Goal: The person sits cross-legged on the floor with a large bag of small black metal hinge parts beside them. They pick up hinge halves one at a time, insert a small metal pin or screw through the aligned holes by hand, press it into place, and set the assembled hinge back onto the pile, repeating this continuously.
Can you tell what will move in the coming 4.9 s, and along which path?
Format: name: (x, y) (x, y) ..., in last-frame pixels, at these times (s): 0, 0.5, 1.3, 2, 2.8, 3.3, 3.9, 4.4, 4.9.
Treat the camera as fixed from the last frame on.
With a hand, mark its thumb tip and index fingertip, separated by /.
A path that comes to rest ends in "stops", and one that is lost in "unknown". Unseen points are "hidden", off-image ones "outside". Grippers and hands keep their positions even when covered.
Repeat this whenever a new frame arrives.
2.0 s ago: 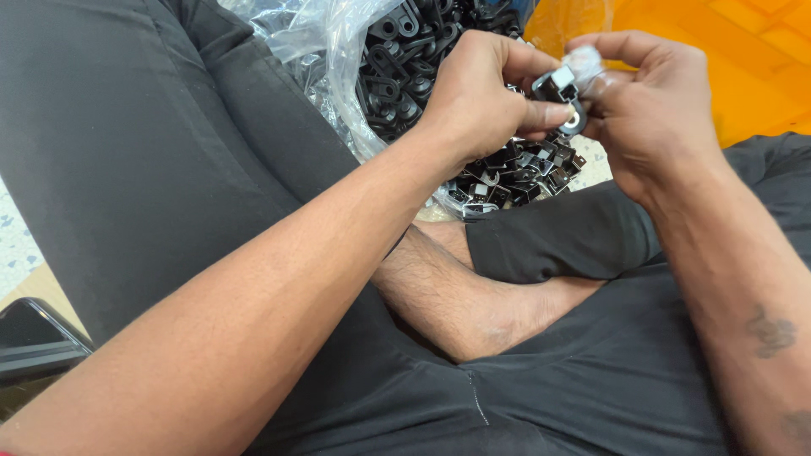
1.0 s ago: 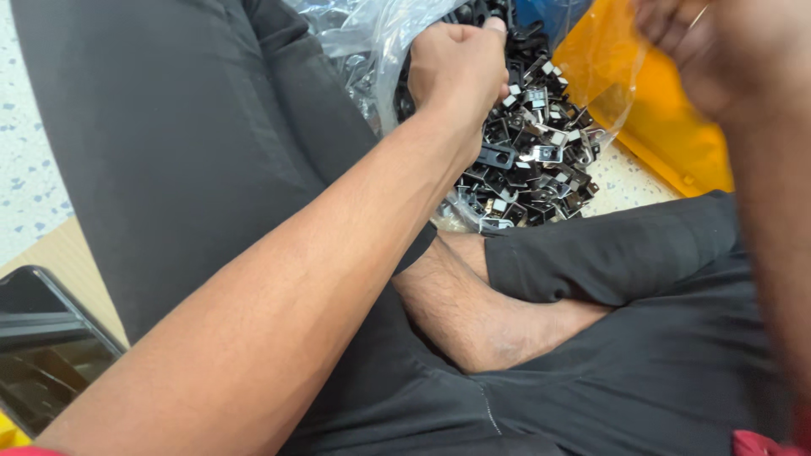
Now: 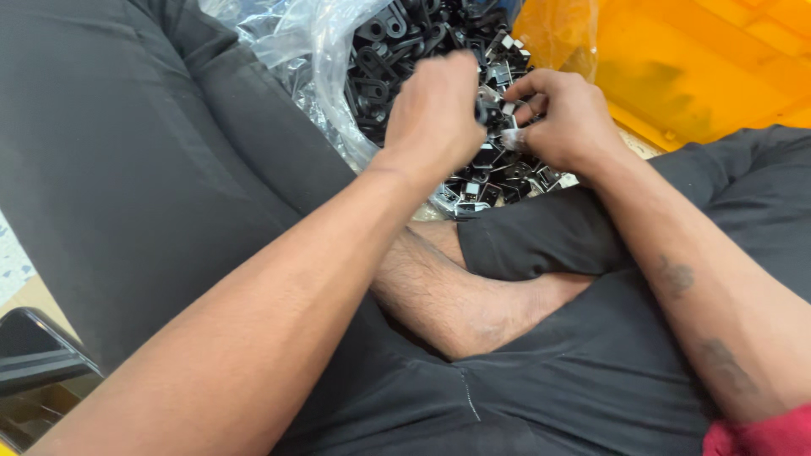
black oblong hinge half: (483, 111) (473, 67) (507, 93) (530, 60) (525, 92) (519, 82) (519, 102) (539, 91) (529, 114)
chrome angled hinge bracket: hidden (496, 118) (530, 97) (543, 88) (539, 75) (533, 52) (525, 86) (549, 74) (543, 111)
left hand: (469, 116)/(463, 89) (471, 70)/(470, 55) (504, 96)/(502, 86) (537, 74)/(524, 60) (532, 57)/(522, 87) (525, 52)/(529, 46) (519, 61)/(530, 73) (533, 53)/(540, 65) (542, 84)/(532, 81)
right hand: (520, 136)/(514, 101) (501, 135)/(492, 106) (543, 117)/(529, 80) (555, 91)/(544, 67) (543, 89)/(549, 61) (543, 81)/(535, 65) (572, 64)/(559, 55) (579, 59)/(562, 50) (559, 56)/(555, 50)

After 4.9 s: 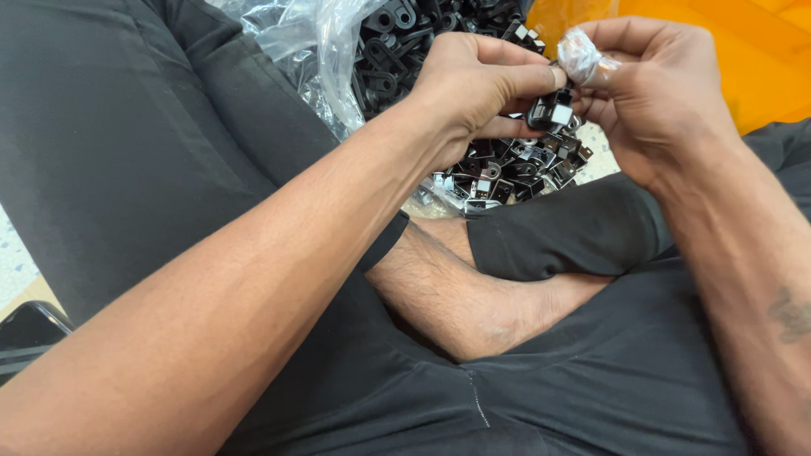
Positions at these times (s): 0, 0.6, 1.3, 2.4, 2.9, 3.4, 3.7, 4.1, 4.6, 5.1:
black oblong hinge half: (542, 108) (522, 49) (528, 68) (536, 70) (548, 85) (531, 57) hidden hidden hidden hidden
chrome angled hinge bracket: (558, 104) (538, 41) (528, 57) (540, 59) (551, 72) (541, 46) hidden hidden hidden hidden
left hand: (557, 76)/(547, 73) (559, 50)/(546, 55) (543, 83)/(546, 40) (556, 83)/(561, 31) (564, 96)/(576, 50) (563, 72)/(540, 28) (523, 13)/(499, 43) outside/(429, 13) (403, 22)/(424, 29) (428, 67)/(433, 59)
right hand: (575, 46)/(571, 39) (577, 62)/(562, 49) (563, 62)/(552, 53) (588, 50)/(563, 42) (587, 49)/(569, 50) (583, 48)/(562, 50) outside (540, 56)/(533, 33) (540, 120)/(527, 97) (515, 121)/(510, 98)

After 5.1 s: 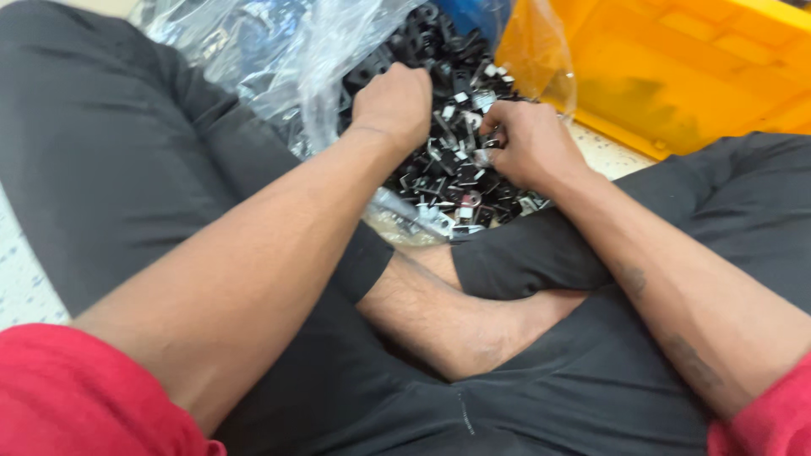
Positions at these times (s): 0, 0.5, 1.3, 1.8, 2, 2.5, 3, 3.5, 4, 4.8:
black oblong hinge half: hidden (443, 43) (506, 57) (529, 85) (530, 90) (503, 104) (501, 84) (508, 112) (515, 119) (496, 114)
chrome angled hinge bracket: hidden (546, 97) (528, 75) (519, 125) (518, 123) (517, 90) (514, 65) (514, 98) (527, 113) (506, 103)
left hand: (409, 106)/(414, 98) (448, 74)/(440, 56) (513, 78)/(510, 68) (517, 97)/(513, 72) (520, 86)/(500, 78) (521, 87)/(506, 96) (505, 67)/(509, 53) (509, 77)/(517, 91) (519, 83)/(524, 83) (505, 80)/(506, 97)
right hand: (494, 148)/(487, 128) (567, 104)/(563, 81) (522, 91)/(542, 60) (530, 101)/(517, 97) (538, 108)/(524, 95) (528, 101)/(530, 78) (529, 101)/(521, 84) (552, 79)/(539, 67) (551, 82)/(533, 77) (528, 92)/(520, 86)

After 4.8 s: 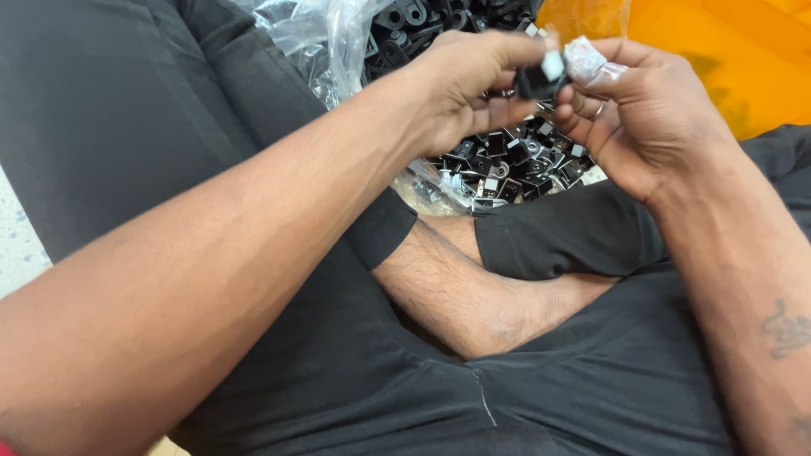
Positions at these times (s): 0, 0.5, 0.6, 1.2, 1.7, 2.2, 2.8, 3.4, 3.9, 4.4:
black oblong hinge half: (537, 81) (538, 60) (543, 61) (557, 78) (568, 71) hidden hidden hidden hidden hidden
chrome angled hinge bracket: (550, 68) (531, 44) (533, 44) (551, 60) (566, 52) hidden hidden hidden hidden hidden
chrome angled hinge bracket: hidden hidden hidden hidden hidden hidden (525, 83) (587, 78) (564, 28) (537, 71)
left hand: (556, 40)/(550, 62) (548, 64)/(558, 39) (546, 63)/(555, 38) (561, 87)/(573, 73) (550, 80)/(553, 70) (507, 19)/(518, 33) outside (389, 73)/(388, 47) (483, 57)/(479, 51) (507, 59)/(504, 53)
right hand: (578, 58)/(568, 51) (574, 53)/(564, 50) (583, 54)/(569, 51) (589, 41)/(573, 29) (603, 30)/(585, 17) outside (531, 94)/(531, 69) (604, 83)/(599, 60) (576, 44)/(586, 24) (540, 92)/(546, 53)

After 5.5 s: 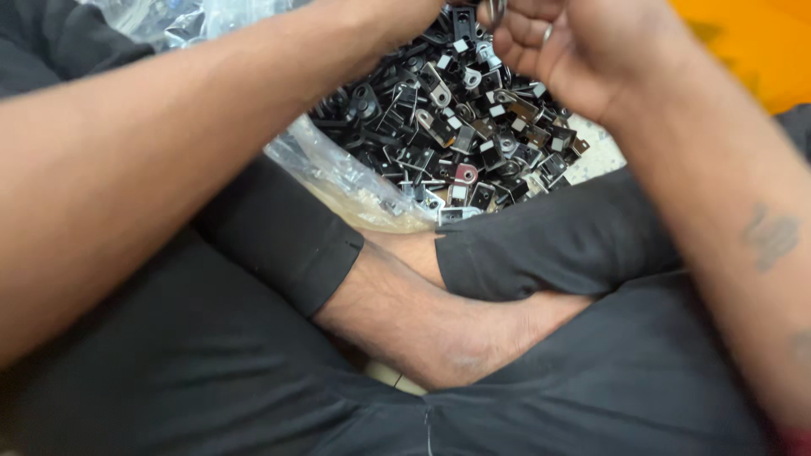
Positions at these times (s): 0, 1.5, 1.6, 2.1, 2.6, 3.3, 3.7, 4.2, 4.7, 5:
black oblong hinge half: hidden outside outside (497, 6) (508, 2) (503, 34) (494, 6) (501, 11) outside outside
chrome angled hinge bracket: hidden hidden hidden outside outside (515, 30) outside (494, 12) hidden hidden
left hand: outside outside outside outside outside (519, 10)/(512, 10) outside outside outside outside

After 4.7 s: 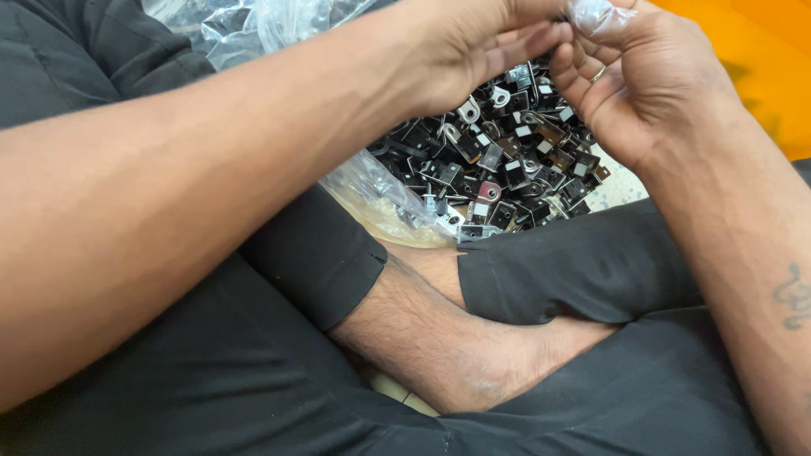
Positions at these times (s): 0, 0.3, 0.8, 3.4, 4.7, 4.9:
left hand: outside/(556, 1) outside/(546, 14) (556, 11)/(557, 19) outside (434, 80)/(444, 63) (466, 59)/(473, 41)
right hand: (586, 8)/outside outside/(575, 5) (588, 7)/(577, 10) outside (597, 26)/(594, 20) (596, 35)/(586, 28)

